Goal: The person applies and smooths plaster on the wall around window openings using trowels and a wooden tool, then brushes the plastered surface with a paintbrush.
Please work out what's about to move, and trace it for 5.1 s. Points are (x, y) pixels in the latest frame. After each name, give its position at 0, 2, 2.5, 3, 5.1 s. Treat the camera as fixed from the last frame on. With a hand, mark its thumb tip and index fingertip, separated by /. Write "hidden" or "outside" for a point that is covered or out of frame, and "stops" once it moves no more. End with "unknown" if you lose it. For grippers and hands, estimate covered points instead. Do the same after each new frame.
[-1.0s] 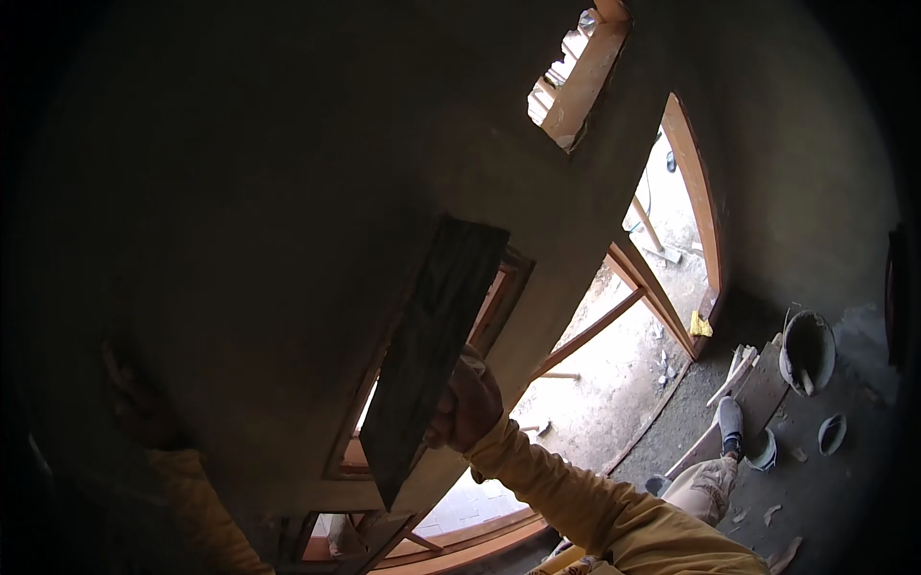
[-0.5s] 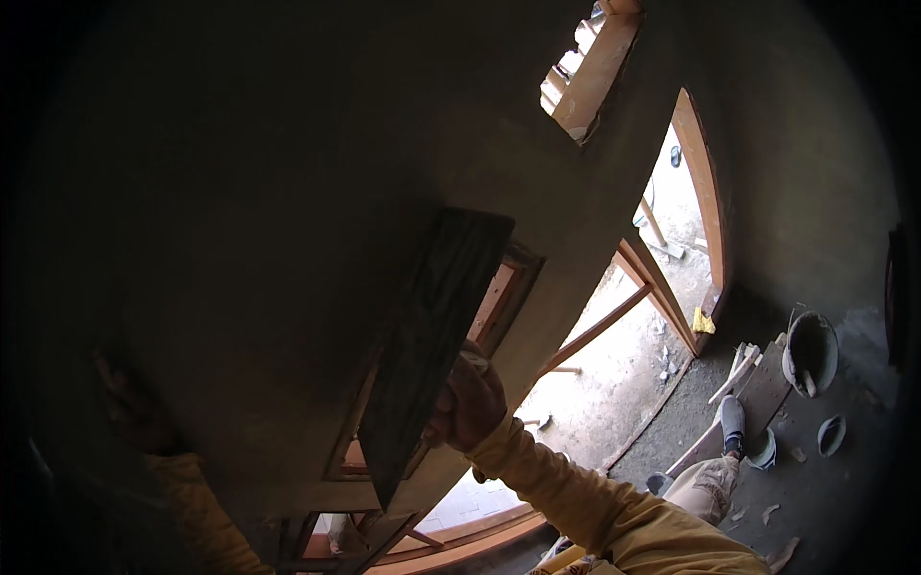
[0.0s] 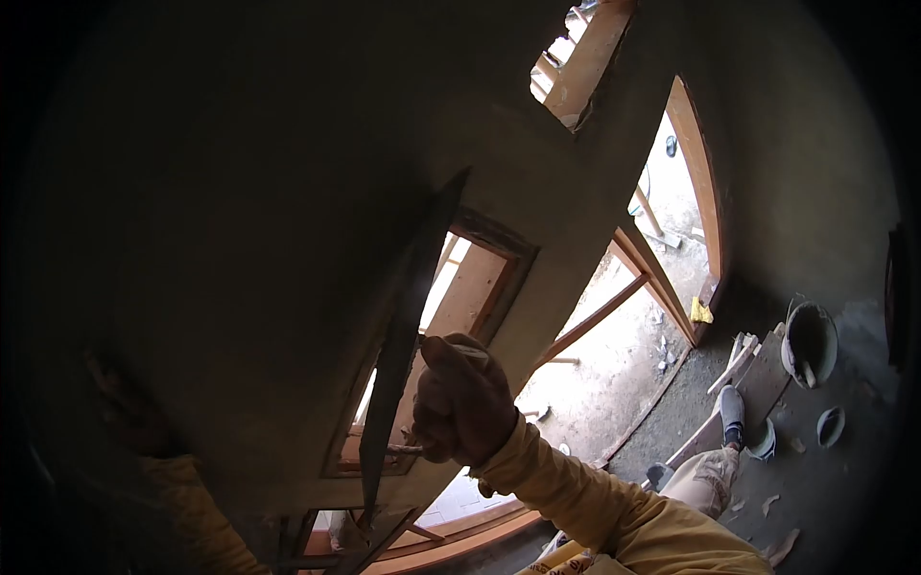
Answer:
rectangular steel plastering trowel: (406, 345) (404, 396) (402, 299) (389, 305) hidden
right hand: (433, 340)/(451, 372) (422, 439)/(432, 435) (415, 372)/(419, 343) (402, 387)/(416, 348) unknown

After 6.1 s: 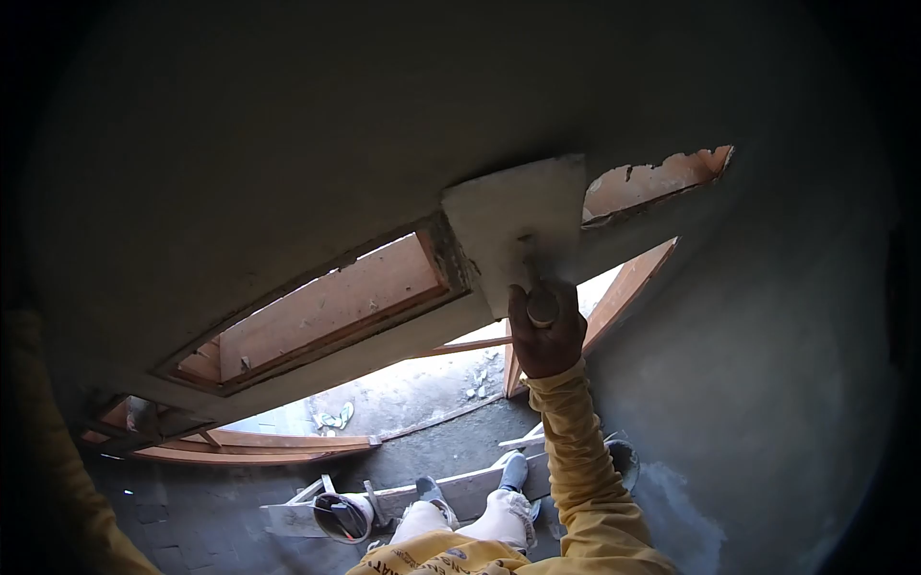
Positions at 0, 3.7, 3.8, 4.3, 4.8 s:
rectangular steel plastering trowel: (524, 237) (509, 325) (506, 339) (447, 418) (374, 365)
right hand: (515, 295)/(537, 288) (441, 371)/(473, 370) (446, 384)/(474, 384) (472, 454)/(466, 436) (387, 375)/(375, 355)

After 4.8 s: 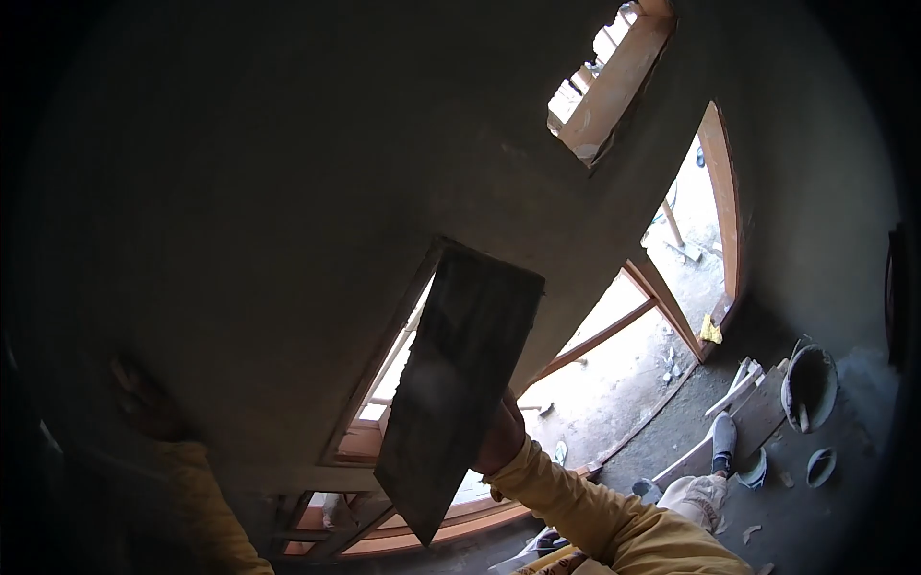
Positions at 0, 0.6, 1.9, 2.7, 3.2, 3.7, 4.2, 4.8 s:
rectangular steel plastering trowel: (455, 381) (451, 371) (547, 380) (501, 332) (488, 352) (711, 396) (655, 426) outside
left hand: (155, 369)/(123, 363) (136, 376)/(113, 358) (136, 372)/(122, 369) (132, 373)/(127, 373) (131, 370)/(127, 373) (139, 386)/(132, 387) (508, 519)/(518, 517) outside
right hand: (470, 385)/(452, 373) (457, 372)/(439, 362) (569, 416)/(575, 411) (523, 376)/(522, 359) (522, 396)/(514, 376) (709, 410)/(725, 391) (659, 440)/(666, 430) (518, 549)/(524, 548)

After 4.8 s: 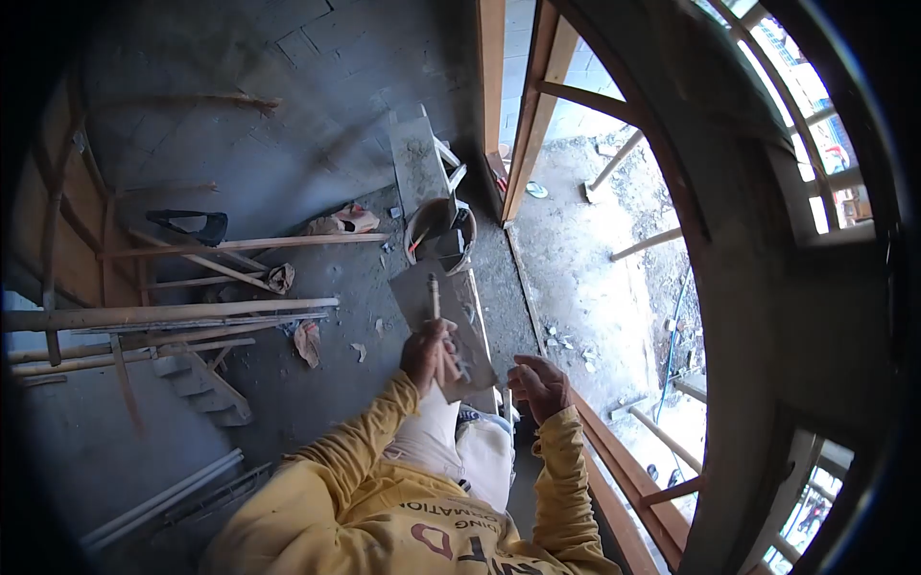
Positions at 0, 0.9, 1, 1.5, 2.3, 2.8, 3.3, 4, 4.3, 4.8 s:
rectangular steel plastering trowel: (442, 331) (379, 334) (374, 335) (353, 336) (392, 329) (458, 309) (454, 269) (487, 249) (496, 249) (480, 242)
wide wooden-handled paintbrush: hidden hidden (422, 240) (439, 243) (603, 418) (728, 518) (806, 483) outside hidden (842, 464)
left hand: (436, 323)/(448, 330) (371, 386)/(369, 397) (373, 385)/(371, 396) (385, 334)/(381, 343) (408, 348)/(397, 344) (466, 340)/(454, 324) (462, 297)/(450, 289) (488, 276)/(476, 265) (497, 275)/(484, 272) (480, 271)/(467, 268)
right hand: (522, 366)/(516, 360) (419, 241)/(425, 244) (424, 236)/(430, 240) (438, 270)/(442, 269) (586, 450)/(586, 453) (689, 533)/(692, 531) (768, 498)/(763, 489) outside outside (786, 524)/(768, 521)

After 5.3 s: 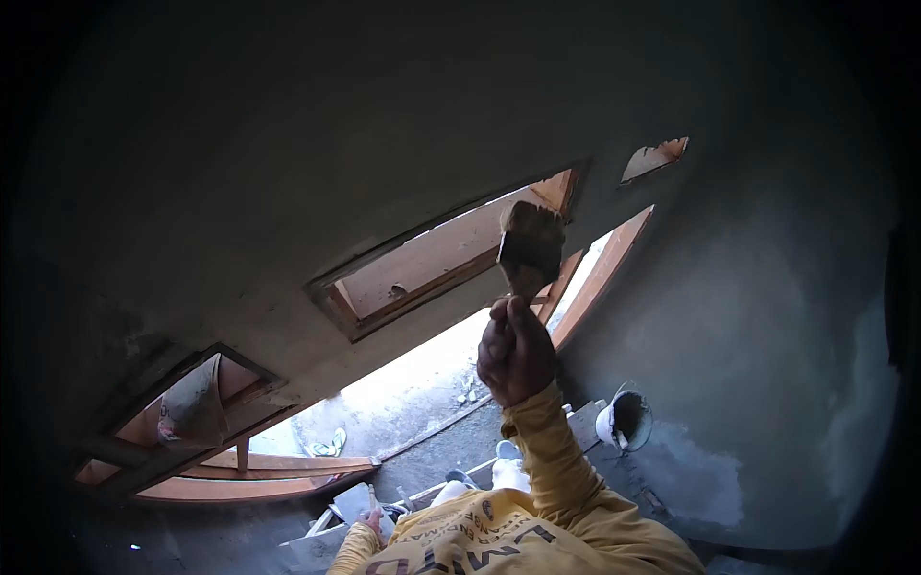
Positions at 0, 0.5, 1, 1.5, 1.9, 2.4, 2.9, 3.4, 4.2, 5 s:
rectangular steel plastering trowel: (360, 509) (359, 500) (358, 501) (363, 497) (369, 495) (374, 487) (375, 486) (373, 495) (372, 501) (373, 508)
wide wooden-handled paintbrush: (530, 256) (400, 306) (586, 216) (459, 269) (599, 223) (595, 197) (602, 214) (539, 219) (365, 364) (386, 295)
left hand: (377, 509)/(382, 516) (380, 504)/(381, 510) (379, 502)/(380, 509) (382, 501)/(383, 508) (386, 498)/(388, 505) (394, 490)/(395, 497) (395, 489)/(395, 496) (393, 497)/(395, 505) (393, 501)/(396, 510) (392, 506)/(396, 515)
right hand: (518, 299)/(491, 312) (428, 365)/(412, 382) (574, 247)/(552, 255) (469, 326)/(453, 341) (582, 254)/(564, 263) (582, 228)/(569, 241) (591, 250)/(576, 259) (538, 264)/(523, 280) (413, 405)/(411, 428) (442, 317)/(442, 345)

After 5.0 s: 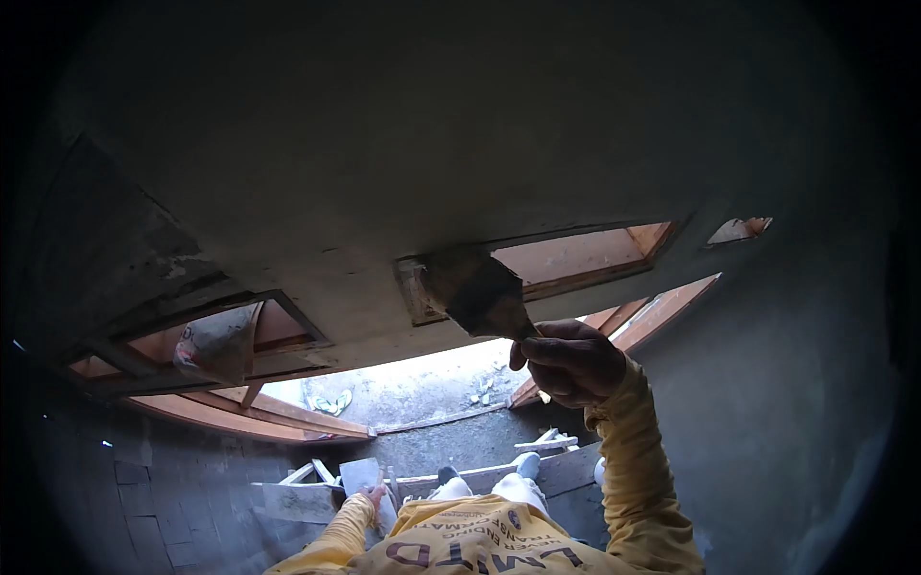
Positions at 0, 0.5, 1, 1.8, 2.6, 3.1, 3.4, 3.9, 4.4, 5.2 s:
rectangular steel plastering trowel: (364, 483) (392, 479) (409, 476) (412, 474) (405, 466) stops
wide wooden-handled paintbrush: (482, 298) (623, 267) (704, 267) (676, 266) (683, 288) (667, 302) (706, 261) (667, 314) (679, 263) (686, 280)
left hand: (384, 487)/(384, 496) (411, 483)/(410, 491) (432, 481)/(430, 490) (431, 480)/(430, 487) (422, 473)/(421, 482) stops
right hand: (534, 338)/(522, 364) (655, 306)/(642, 321) (710, 308)/(697, 317) (673, 306)/(675, 311) (679, 325)/(680, 333) (668, 330)/(671, 338) (697, 301)/(698, 304) (661, 345)/(659, 353) (682, 302)/(672, 297) (684, 318)/(674, 325)

